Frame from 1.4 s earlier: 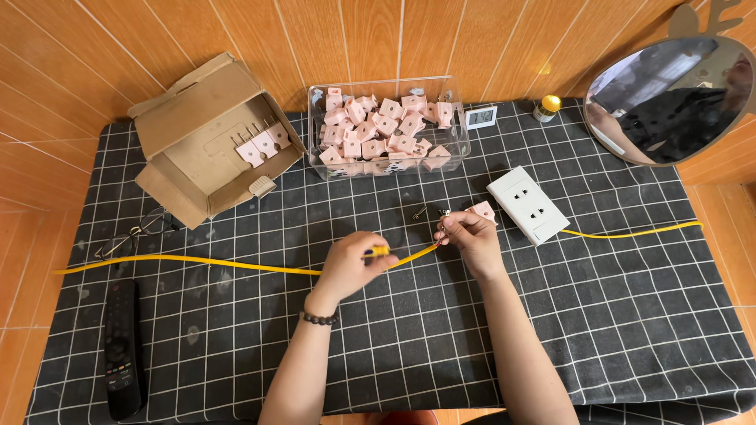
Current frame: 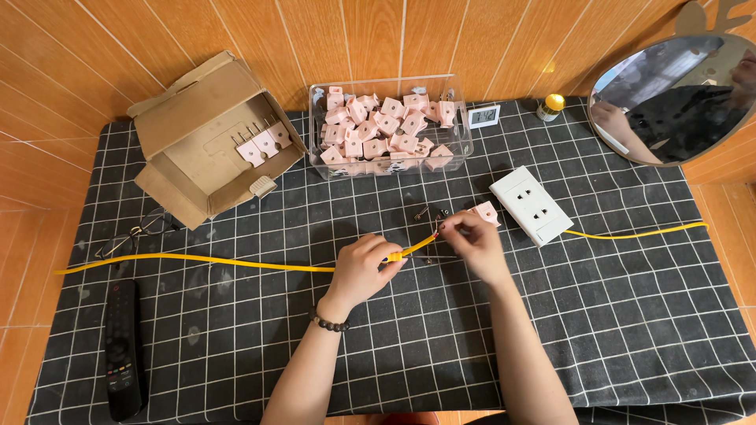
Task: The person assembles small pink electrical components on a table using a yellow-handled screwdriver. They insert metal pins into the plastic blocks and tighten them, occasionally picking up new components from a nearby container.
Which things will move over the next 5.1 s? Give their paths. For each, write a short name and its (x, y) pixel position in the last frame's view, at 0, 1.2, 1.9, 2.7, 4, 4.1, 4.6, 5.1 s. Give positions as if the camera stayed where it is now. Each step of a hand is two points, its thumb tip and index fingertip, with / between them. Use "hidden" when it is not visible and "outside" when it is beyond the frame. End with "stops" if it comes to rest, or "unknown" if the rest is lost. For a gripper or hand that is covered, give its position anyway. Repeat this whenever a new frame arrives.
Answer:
yellow-handled screwdriver: (404, 256) (368, 236) stops
loose yellow cable: (248, 264) (246, 266) (244, 276) (239, 284) (242, 280) (241, 281) (239, 288) (241, 282)
left hand: (402, 262)/(401, 254) (390, 250)/(393, 245) (400, 260)/(402, 256) (390, 251)/(393, 255) (396, 268)/(401, 269) (396, 267)/(400, 268) (399, 262)/(404, 265) (394, 267)/(399, 266)
right hand: (443, 229)/(442, 228) (420, 249)/(422, 245) (403, 261)/(408, 262) (401, 266)/(405, 270) (404, 265)/(410, 269) (401, 267)/(407, 270) (406, 270)/(409, 270) (399, 266)/(404, 270)

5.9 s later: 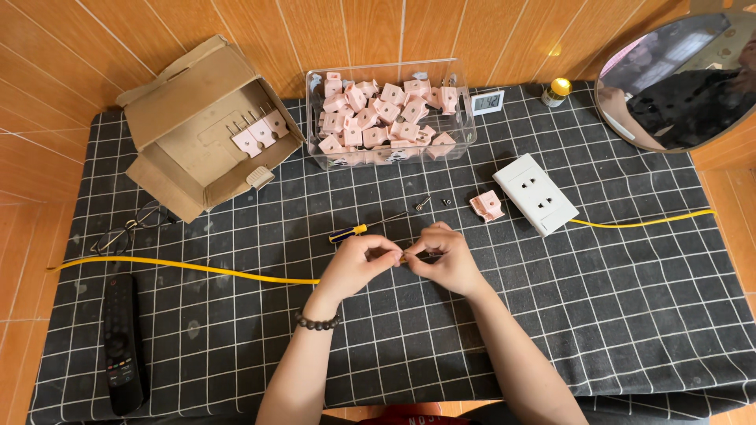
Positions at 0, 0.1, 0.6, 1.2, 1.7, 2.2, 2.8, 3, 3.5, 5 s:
loose yellow cable: (237, 274) (236, 274) (236, 273) (237, 267) (238, 264) (238, 262) (239, 262) (239, 263) (238, 262) (234, 255)
left hand: (398, 256)/(404, 255) (396, 258)/(402, 258) (401, 242)/(405, 242) (397, 233)/(400, 231) (402, 236)/(406, 229) (406, 238)/(410, 225) (404, 241)/(408, 233) (400, 237)/(403, 230) stops
right hand: (402, 260)/(404, 258) (400, 261)/(401, 260) (404, 253)/(401, 250) (404, 240)/(402, 235) (408, 237)/(406, 234) (411, 234)/(411, 232) (411, 232)/(413, 233) (416, 228)/(418, 232) (419, 230)/(422, 236) (419, 235)/(420, 239)

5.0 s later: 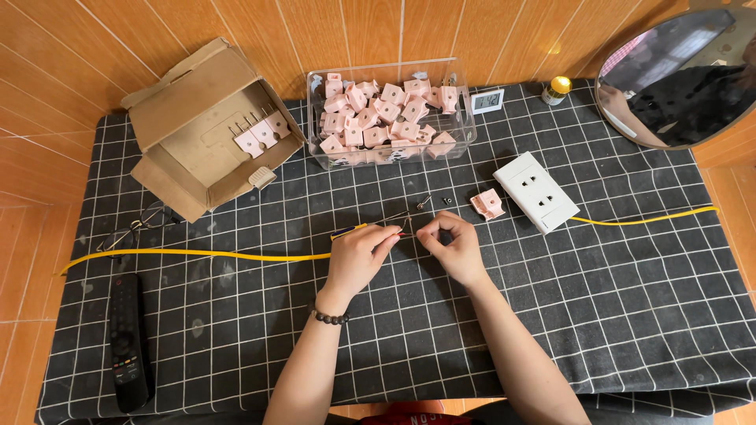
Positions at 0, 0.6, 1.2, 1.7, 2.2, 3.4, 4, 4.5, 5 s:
yellow-handled screwdriver: (367, 224) (367, 224) (367, 224) (358, 214) (338, 212) stops
loose yellow cable: (236, 255) (237, 257) (235, 258) (221, 256) stops
pink plug housing half: (488, 202) (488, 202) (488, 202) (481, 205) (477, 208) (435, 225) (433, 224) (426, 232) (420, 249)
pink plug housing half: (486, 207) (486, 207) (486, 207) (478, 207) (471, 207) stops
metal plug pin: hidden hidden hidden (431, 247) hidden (414, 230) (417, 233) (413, 238) (412, 242)
left hand: (396, 237)/(401, 230) (401, 238)/(403, 238) (400, 237)/(401, 236) (361, 219)/(364, 203) (416, 259)/(437, 248) (404, 234)/(411, 227) (411, 240)/(416, 235) stops
right hand: (419, 234)/(421, 238) (418, 231)/(420, 237) (417, 232)/(419, 236) (469, 210)/(474, 196) (475, 209)/(476, 192) (427, 222)/(419, 223) (414, 240)/(415, 216) (416, 242)/(408, 224) (410, 255)/(398, 249)

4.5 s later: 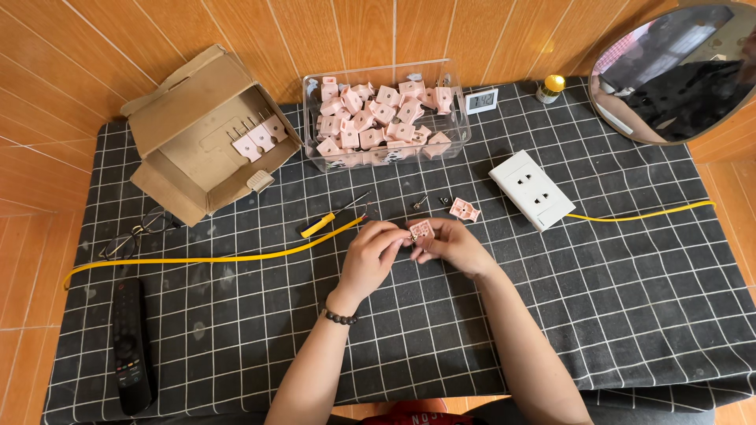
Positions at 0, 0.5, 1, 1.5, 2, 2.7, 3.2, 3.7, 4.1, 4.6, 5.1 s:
yellow-handled screwdriver: (334, 214) (334, 214) (334, 214) (334, 214) (331, 208) (377, 218) (384, 219) (391, 229) stops
pink plug housing half: (422, 233) (415, 249) (415, 252) (418, 246) (437, 220) (446, 213) (451, 210) (447, 211) stops
metal plug pin: (410, 238) (408, 242) (411, 241) (414, 234) (439, 207) (451, 202) (455, 201) (451, 203) (442, 204) stops
left hand: (399, 238)/(408, 234) (402, 238)/(411, 239) (400, 239)/(409, 240) (376, 226)/(385, 219) (323, 222)/(324, 205) (374, 227)/(372, 209) (381, 228)/(378, 214) (384, 233)/(387, 228) (386, 235)/(391, 233) (382, 230)/(389, 235) (391, 236)/(390, 226)
right hand: (412, 242)/(405, 225) (407, 255)/(395, 250) (404, 255)/(402, 263) (408, 245)/(398, 241) (429, 215)/(422, 210) (440, 208)/(434, 202) (444, 203)/(439, 198) (441, 208)/(439, 200) (434, 212)/(430, 205) (434, 213)/(431, 202) (437, 212)/(439, 200)

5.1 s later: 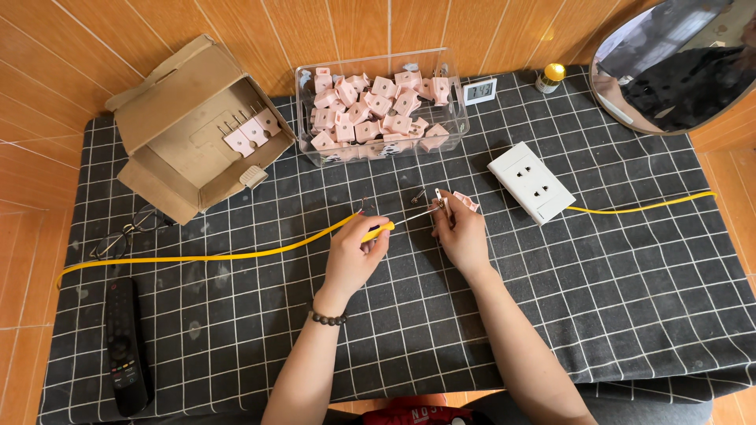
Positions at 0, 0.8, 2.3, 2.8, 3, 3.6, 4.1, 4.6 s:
yellow-handled screwdriver: (392, 224) (394, 226) (396, 229) (376, 219) (383, 219) (412, 246) (393, 229) (398, 238)
pink plug housing half: (442, 207) (444, 207) (445, 207) (432, 212) (423, 232) (468, 199) (442, 215) (425, 244)
metal plug pin: (439, 196) (440, 196) (442, 196) (437, 196) (421, 215) (475, 184) (444, 200) (417, 226)
metal plug pin: (417, 197) (417, 197) (417, 197) hidden hidden hidden (405, 232) (407, 238)
left hand: (388, 232)/(387, 221) (390, 231)/(394, 224) (398, 237)/(398, 223) (377, 223)/(378, 216) (390, 228)/(384, 214) (394, 251)/(405, 241) (400, 237)/(398, 229) (393, 240)/(401, 234)
right hand: (434, 206)/(436, 193) (435, 208)/(437, 194) (439, 208)/(439, 193) (435, 200)/(421, 209) (418, 221)/(406, 234) (469, 188)/(455, 190) (437, 205)/(426, 214) (419, 229)/(413, 247)

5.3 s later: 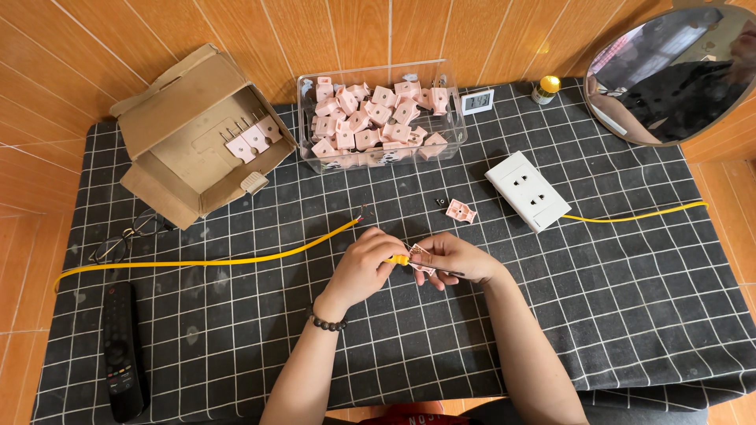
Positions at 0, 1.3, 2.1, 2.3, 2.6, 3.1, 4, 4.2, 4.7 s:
yellow-handled screwdriver: (409, 262) (385, 223) (391, 235) (390, 234) (390, 232) (390, 232) (386, 226) (383, 227) (390, 233)
pink plug housing half: (422, 260) (442, 214) (442, 211) (440, 211) (441, 211) (442, 211) (458, 203) (459, 208) (456, 209)
metal plug pin: (412, 244) (447, 200) (446, 198) (445, 198) (444, 198) (443, 199) (462, 189) stops
metal plug pin: hidden (438, 200) (437, 199) (436, 199) (435, 199) (435, 200) (454, 189) stops
left hand: (392, 257)/(407, 253) (382, 238)/(379, 212) (387, 239)/(388, 233) (382, 235)/(385, 236) (388, 236)/(387, 227) (388, 238)/(391, 231) (385, 231)/(385, 219) (381, 232)/(384, 223) (397, 241)/(399, 221)
right hand: (408, 256)/(412, 270) (438, 211)/(427, 209) (437, 211)/(429, 202) (435, 211)/(428, 203) (436, 214)/(430, 215) (435, 215)/(429, 216) (453, 202)/(444, 201) (457, 203)/(449, 207) (456, 199)/(438, 203)

